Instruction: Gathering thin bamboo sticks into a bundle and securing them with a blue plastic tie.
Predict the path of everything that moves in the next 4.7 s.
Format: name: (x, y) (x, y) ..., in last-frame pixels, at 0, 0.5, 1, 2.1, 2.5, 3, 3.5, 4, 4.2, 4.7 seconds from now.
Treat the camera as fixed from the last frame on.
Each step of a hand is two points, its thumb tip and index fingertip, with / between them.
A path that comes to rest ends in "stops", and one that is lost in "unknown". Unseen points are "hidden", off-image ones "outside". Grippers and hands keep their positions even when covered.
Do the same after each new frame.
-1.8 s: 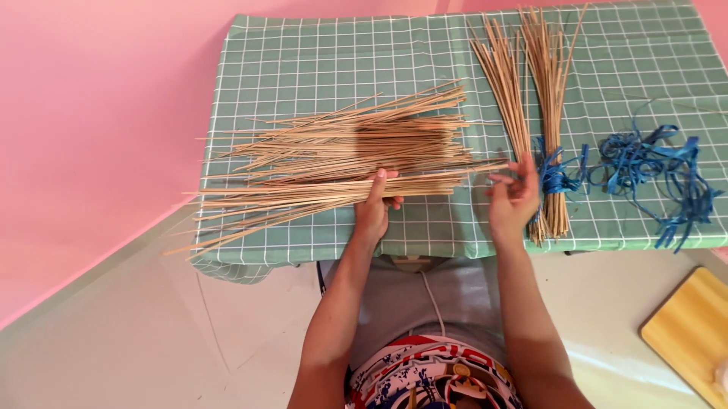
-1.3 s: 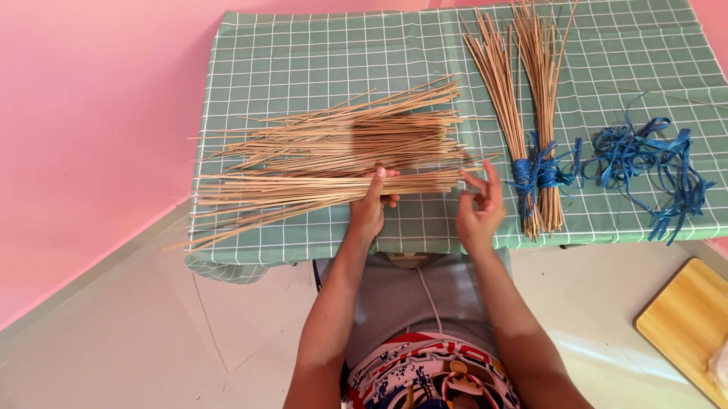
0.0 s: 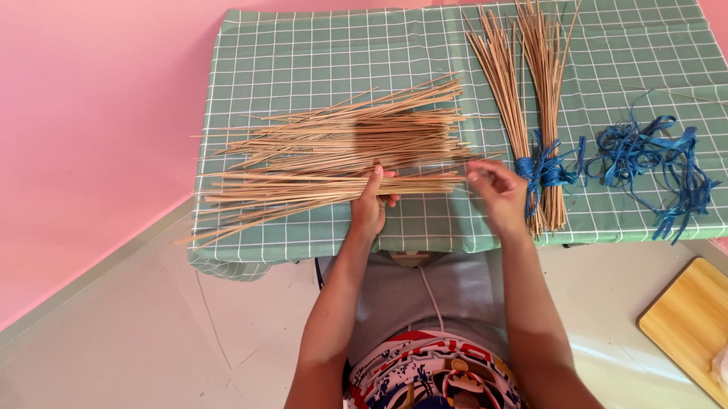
thin bamboo stick: hidden (349, 149) (357, 104) hidden hidden hidden hidden hidden hidden hidden
left hand: (377, 169)/(392, 174) (379, 169)/(393, 175) (376, 169)/(389, 163) (375, 167)/(385, 159) (374, 168)/(384, 160) (371, 166)/(383, 160) (379, 171)/(391, 175) (377, 172)/(389, 181) (381, 172)/(392, 182) (379, 170)/(394, 176)
right hand: (464, 175)/(469, 164) (444, 156)/(441, 142) (465, 143)/(466, 139) (467, 183)/(474, 178) (537, 173)/(550, 147) (456, 180)/(487, 148) (449, 168)/(459, 154) (451, 174)/(464, 155) (453, 174)/(459, 156) (449, 176)/(451, 166)

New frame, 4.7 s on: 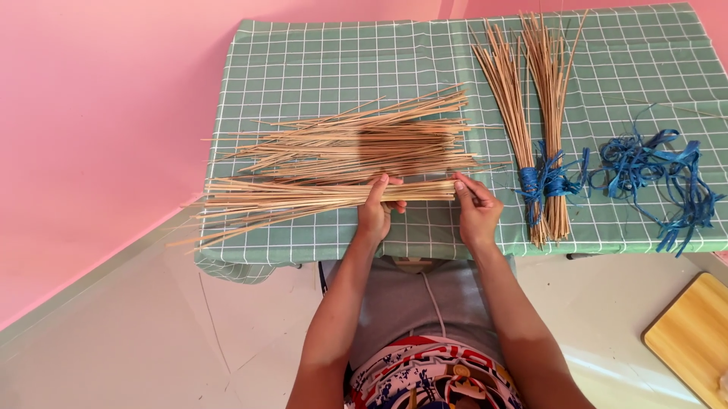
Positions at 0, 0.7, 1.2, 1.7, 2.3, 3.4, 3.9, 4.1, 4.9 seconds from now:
thin bamboo stick: hidden hidden (388, 153) (400, 164) (391, 176) hidden hidden hidden hidden
thin bamboo stick: hidden hidden hidden hidden hidden hidden (367, 160) (378, 129) hidden
left hand: (385, 176)/(399, 182) (387, 176)/(401, 181) (383, 177)/(398, 174) (384, 175)/(395, 167) (380, 174)/(394, 173) (389, 176)/(398, 176) (388, 177)/(399, 176) (388, 175)/(397, 167) (381, 175)/(393, 169)
right hand: (454, 182)/(456, 173) (461, 154)/(456, 150) (492, 136)/(489, 138) (497, 150)/(496, 149) (491, 165)/(514, 138) (468, 161)/(462, 155) (461, 162)/(460, 159) (470, 153)/(469, 152) (489, 187)/(509, 152)

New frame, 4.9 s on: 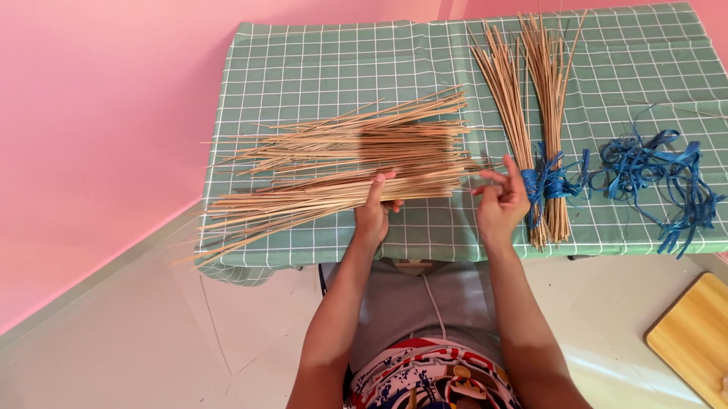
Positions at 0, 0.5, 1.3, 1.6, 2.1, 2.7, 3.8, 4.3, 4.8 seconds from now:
thin bamboo stick: hidden hidden hidden hidden (361, 165) (375, 167) (374, 180) hidden hidden
right hand: (489, 189)/(509, 155) (470, 199)/(488, 160) (444, 155)/(443, 150) (447, 152)/(445, 141) (444, 158)/(444, 156) (469, 141)/(469, 145) (475, 167)/(470, 169) (463, 182)/(478, 150) (459, 195)/(466, 172)

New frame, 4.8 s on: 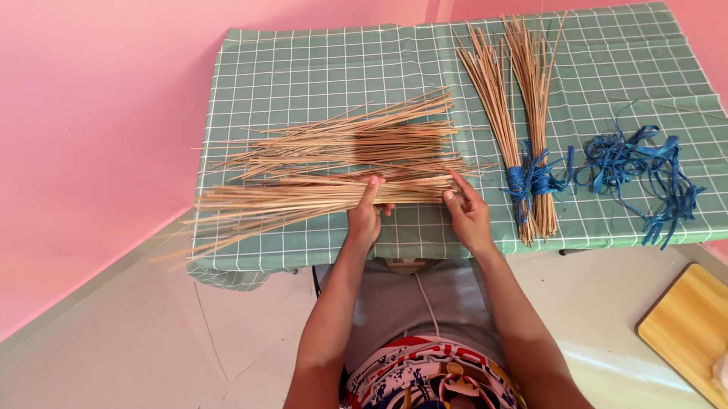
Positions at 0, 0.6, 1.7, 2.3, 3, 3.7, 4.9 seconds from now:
bundle of bamboo sticks: (318, 198) (316, 199) (316, 196) (314, 194) (312, 195) (308, 209) (292, 179)
blue plastic tie: hidden hidden hidden hidden (649, 131) (437, 127) (405, 146)
left hand: (373, 179)/(382, 179) (368, 177)/(380, 187) (386, 182)/(396, 189) (384, 181)/(394, 187) (379, 180)/(390, 185) (377, 179)/(390, 184) (387, 144)/(393, 149)
right hand: (449, 194)/(455, 172) (452, 187)/(454, 179) (422, 207)/(421, 200) (595, 166)/(608, 155) (619, 117)/(624, 120) (476, 107)/(487, 104) (460, 173)/(450, 178)

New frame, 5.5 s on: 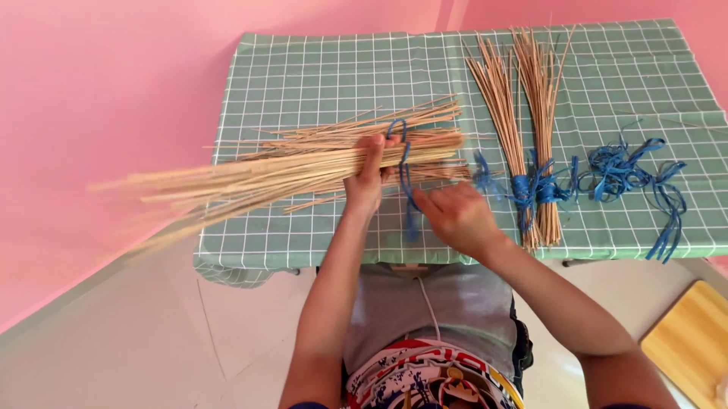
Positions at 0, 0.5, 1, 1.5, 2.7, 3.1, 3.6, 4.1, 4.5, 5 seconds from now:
bundle of bamboo sticks: (301, 173) (313, 179) (329, 183) (309, 184) (313, 161) (322, 173) (317, 186) (314, 186) (313, 185) (316, 177)
blue plastic tie: (406, 182) (426, 184) (429, 186) (416, 175) (434, 217) (430, 192) (426, 191) (421, 190) (427, 192) (429, 190)
left hand: (379, 135)/(390, 140) (400, 159)/(410, 166) (392, 166)/(400, 180) (429, 181)/(432, 191) (418, 188)/(421, 206) (401, 161)/(409, 166) (401, 171)/(405, 185) (388, 171)/(389, 168) (404, 170)/(406, 186) (432, 206)/(421, 176)
right hand: (426, 201)/(413, 194) (451, 167)/(448, 160) (453, 166)/(449, 158) (432, 192)/(445, 199) (440, 206)/(435, 209) (432, 224)/(437, 225) (436, 201)/(435, 198) (427, 179)/(436, 182) (443, 167)/(443, 177) (445, 162)/(448, 169)

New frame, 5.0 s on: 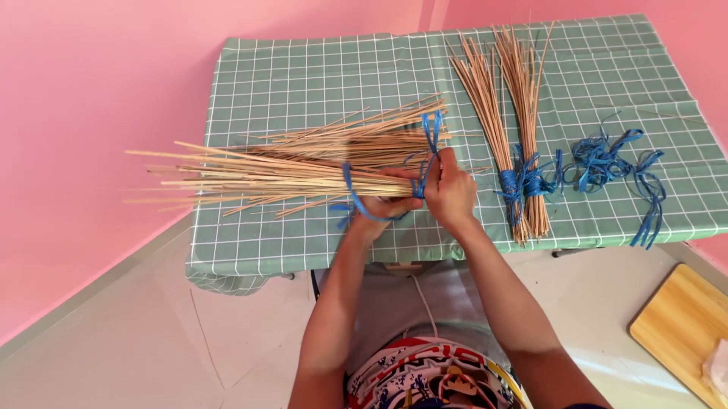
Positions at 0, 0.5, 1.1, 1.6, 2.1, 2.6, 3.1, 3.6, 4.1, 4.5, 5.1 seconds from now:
bundle of bamboo sticks: (307, 180) (312, 189) (301, 203) (301, 219) (309, 203) (306, 221) (306, 219) (311, 213) (290, 196) (289, 197) (296, 200)
blue plastic tie: (420, 187) (419, 190) (424, 197) (422, 206) (429, 208) (431, 210) (431, 207) (431, 194) (442, 199) (431, 204) (431, 203)
left hand: (424, 204)/(411, 175) (409, 190)/(400, 170) (396, 175)/(403, 177) (403, 187)/(405, 179) (398, 175)/(398, 181) (403, 194)/(420, 202) (389, 194)/(414, 186) (443, 216)/(423, 186) (422, 222)/(417, 207) (393, 199)/(412, 180) (420, 215)/(421, 203)
right hand: (434, 160)/(437, 166) (434, 166)/(439, 171) (436, 171)/(438, 177) (432, 177)/(439, 184) (444, 183)/(447, 191) (442, 180)/(446, 188) (443, 177)/(446, 189) (446, 175)/(450, 186) (462, 165)/(460, 180) (450, 173)/(452, 186) (441, 178)/(450, 186)

